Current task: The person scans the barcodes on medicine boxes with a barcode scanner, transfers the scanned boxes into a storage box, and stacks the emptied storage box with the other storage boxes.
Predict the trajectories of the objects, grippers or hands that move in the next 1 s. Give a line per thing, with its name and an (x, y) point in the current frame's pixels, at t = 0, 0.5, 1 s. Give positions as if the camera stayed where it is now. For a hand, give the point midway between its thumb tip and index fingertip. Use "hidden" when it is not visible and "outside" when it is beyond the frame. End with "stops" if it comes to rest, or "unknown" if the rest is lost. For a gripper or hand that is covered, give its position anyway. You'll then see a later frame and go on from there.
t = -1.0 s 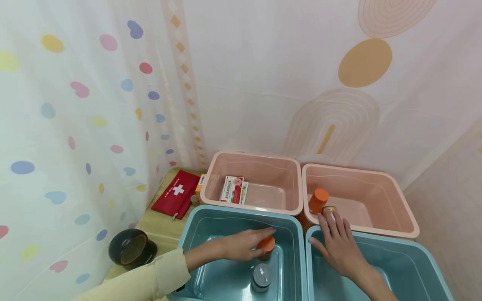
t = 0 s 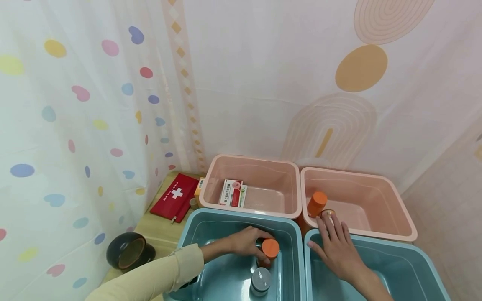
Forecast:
large orange medicine bottle: (268, 252) (268, 235) hidden
left hand: (262, 249) (261, 225) unknown

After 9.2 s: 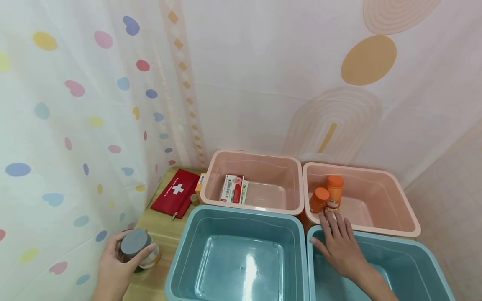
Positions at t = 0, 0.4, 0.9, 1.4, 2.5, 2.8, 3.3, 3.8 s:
gray-capped medicine bottle: (140, 248) (140, 252) (141, 251) (147, 241) (154, 253) (149, 255) (158, 213) hidden
left hand: (137, 234) (135, 239) (139, 237) (142, 226) (146, 241) (141, 242) (154, 199) unknown

